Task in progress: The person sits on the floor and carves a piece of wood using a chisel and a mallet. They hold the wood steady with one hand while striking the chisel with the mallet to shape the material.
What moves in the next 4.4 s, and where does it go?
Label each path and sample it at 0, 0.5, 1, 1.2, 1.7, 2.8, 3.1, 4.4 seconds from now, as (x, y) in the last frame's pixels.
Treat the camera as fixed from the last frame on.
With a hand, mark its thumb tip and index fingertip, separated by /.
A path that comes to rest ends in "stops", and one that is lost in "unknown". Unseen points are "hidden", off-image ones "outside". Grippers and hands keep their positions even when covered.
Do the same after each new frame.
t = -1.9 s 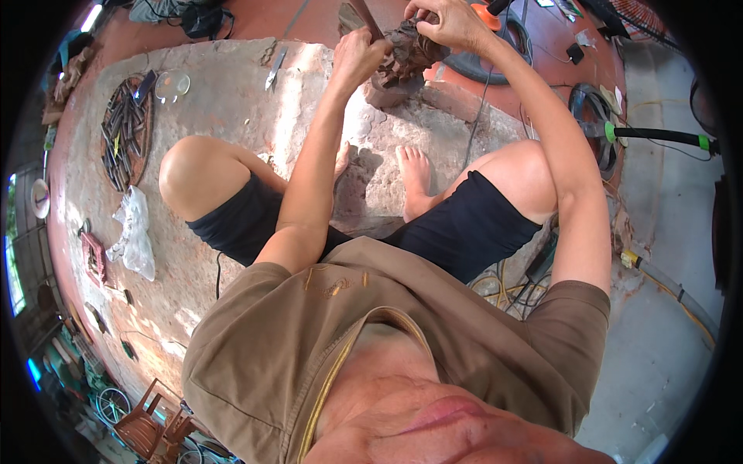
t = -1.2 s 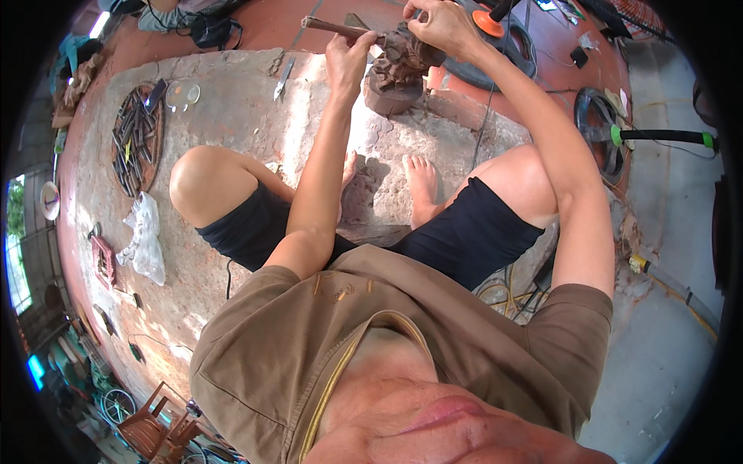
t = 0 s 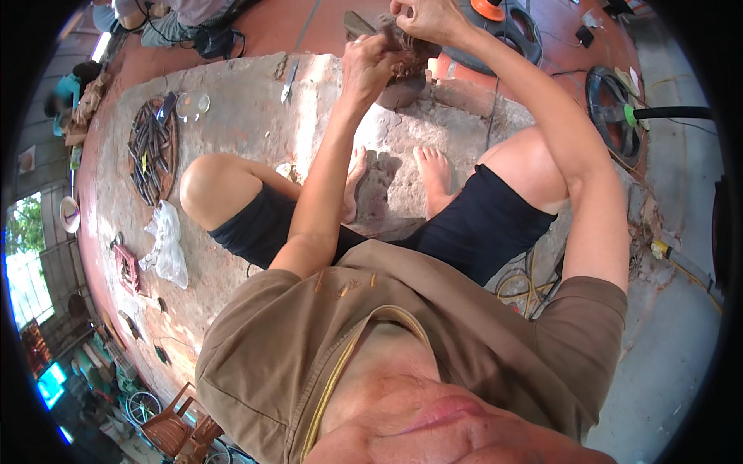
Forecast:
wooden-handled chisel: (369, 42) (348, 37) (350, 31) (341, 26) (331, 23) (362, 34) (351, 36) (352, 22)
left hand: (398, 52)/(395, 48) (381, 43)/(377, 41) (380, 27)/(375, 31) (370, 31)/(366, 32) (363, 22)/(358, 21) (385, 34)/(382, 40) (383, 31)/(379, 31) (383, 18)/(377, 20)
right hand: (401, 11)/(399, 10) (402, 12)/(401, 11) (400, 6)/(398, 6) (401, 9)/(398, 9) (401, 14)/(399, 12) (402, 12)/(398, 10) (396, 12)/(395, 9) outside

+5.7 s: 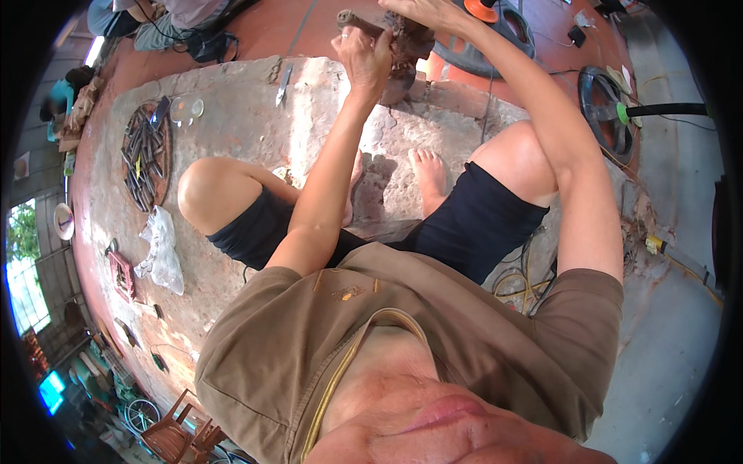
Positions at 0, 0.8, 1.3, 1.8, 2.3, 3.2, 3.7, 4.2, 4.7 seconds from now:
wooden-handled chisel: (366, 27) (368, 18) (368, 27) (370, 38) (367, 54) (379, 67) (342, 69) (335, 78) (350, 73)
dark carved wooden statue: (404, 51) (406, 53) (405, 54) (407, 54) (408, 52) (405, 49) (399, 56) (405, 62) (421, 55)
left hand: (390, 32)/(380, 32) (390, 24)/(377, 23) (392, 33)/(379, 35) (395, 38)/(386, 41) (390, 45)/(386, 45) (403, 63)/(395, 64) (370, 60)/(366, 62) (353, 67)/(352, 69) (372, 66)/(366, 64)
right hand: outside/(391, 1) (389, 4)/(389, 3) (390, 4)/(388, 4) (390, 3)/(390, 5) (395, 3)/(392, 4) outside/(398, 4) (398, 2)/(390, 5) outside outside

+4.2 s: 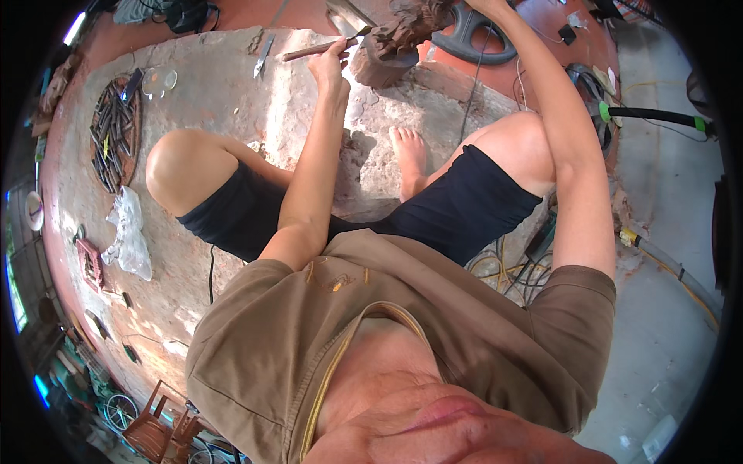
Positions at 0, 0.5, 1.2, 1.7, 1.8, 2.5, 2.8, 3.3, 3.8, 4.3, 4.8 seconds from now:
wooden-handled chisel: (323, 48) (339, 44) (357, 24) (380, 14) (389, 16) (387, 13) (392, 18) (376, 17) (380, 10) (353, 11) (349, 17)
dark carved wooden statue: (399, 37) (415, 32) (413, 29) (424, 25) (428, 21) (428, 22) (431, 21) (418, 23) (423, 22) (410, 23) (402, 22)
left hand: (343, 38)/(341, 40) (363, 39)/(357, 36) (388, 18)/(385, 20) (405, 11)/(401, 13) (411, 16)/(405, 15) (408, 16)/(400, 18) (408, 25)/(404, 27) (390, 19)/(383, 23) (403, 11)/(395, 13) (383, 8)/(381, 16) (374, 8)/(374, 13)

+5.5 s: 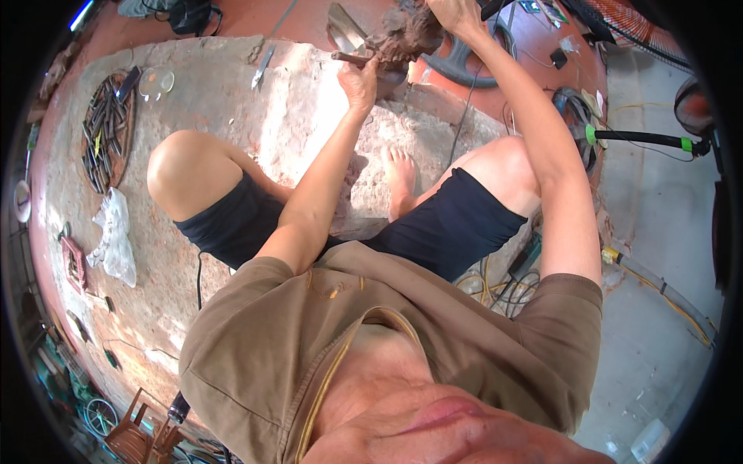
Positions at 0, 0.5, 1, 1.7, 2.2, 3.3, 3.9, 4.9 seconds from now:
wooden-handled chisel: (354, 60) (352, 52) (366, 46) (369, 54) (365, 54) (350, 60) (355, 62) (332, 65)
dark carved wooden statue: (402, 43) (404, 41) (405, 45) (409, 47) (408, 48) (402, 49) (404, 48) (411, 68)
left hand: (376, 56)/(370, 59) (375, 50)/(363, 52) (386, 57)/(380, 58) (390, 42)/(383, 46) (384, 45)/(380, 45) (372, 60)/(367, 62) (375, 58)/(369, 59) (355, 66)/(349, 68)
right hand: outside outside outside outside outside outside/(444, 2) outside/(447, 2) (462, 10)/(457, 14)

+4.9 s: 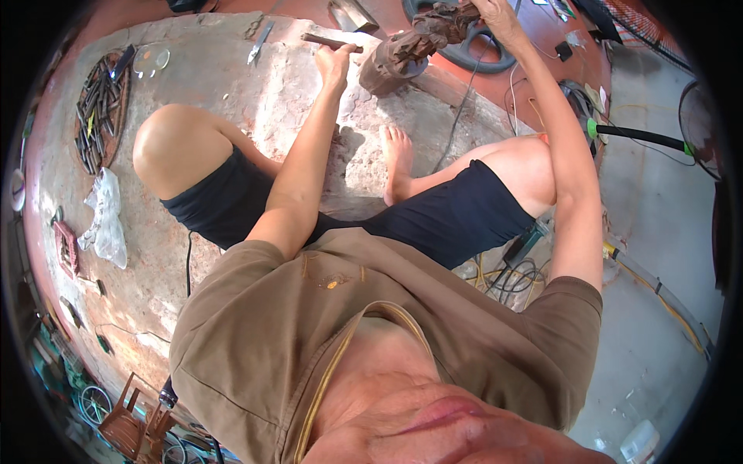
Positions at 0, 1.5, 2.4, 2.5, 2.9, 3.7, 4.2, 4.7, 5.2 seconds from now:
wooden-handled chisel: (330, 43) (380, 37) (328, 28) outside hidden hidden hidden hidden hidden
dark carved wooden statue: (412, 46) (416, 51) (413, 49) (409, 47) (410, 45) (415, 40) (425, 32) (425, 34) (419, 40)
left hand: (353, 44)/(348, 46) (404, 40)/(399, 47) (389, 37)/(377, 39) (377, 12)/(369, 14) unknown

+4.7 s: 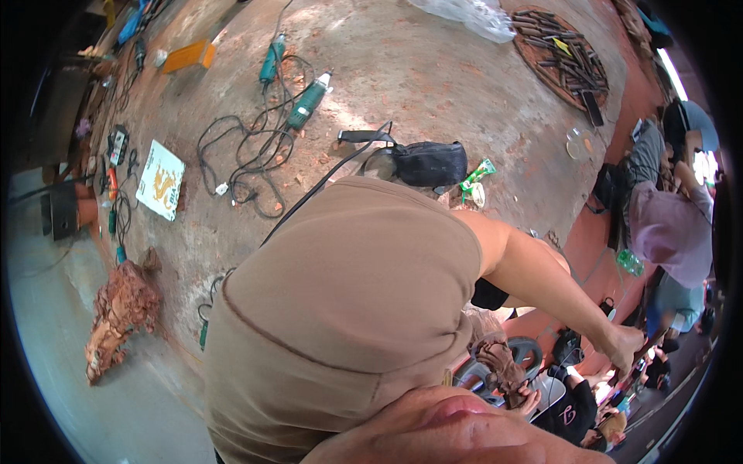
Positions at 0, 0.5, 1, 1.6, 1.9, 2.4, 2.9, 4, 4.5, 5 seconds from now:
wooden-handled chisel: (648, 346) (632, 361) (617, 368) (603, 378) (590, 387) (589, 383) (591, 380) (600, 373) hidden hidden
dark carved wooden statue: (499, 364) (495, 356) (493, 352) (496, 358) (492, 354) (497, 337) (501, 341) (496, 359) (499, 357) (517, 347)
left hand: (618, 385)/(627, 370) (605, 391)/(611, 383) (594, 397)/(596, 390) (587, 393)/(587, 390) (575, 396)/(575, 394) (575, 390)/(574, 388) (579, 385)/(577, 386) (587, 386)/(587, 384) (615, 360)/(612, 360) (616, 356)/(614, 357)
right hand: (535, 393)/(541, 388) (532, 390)/(529, 385) (525, 380)/(525, 382) (530, 369)/(533, 371) (533, 365)/(539, 363) (544, 349)/(549, 349) (542, 351)/(545, 355) (521, 371)/(525, 381) (524, 374)/(520, 382) (540, 366)/(533, 374)

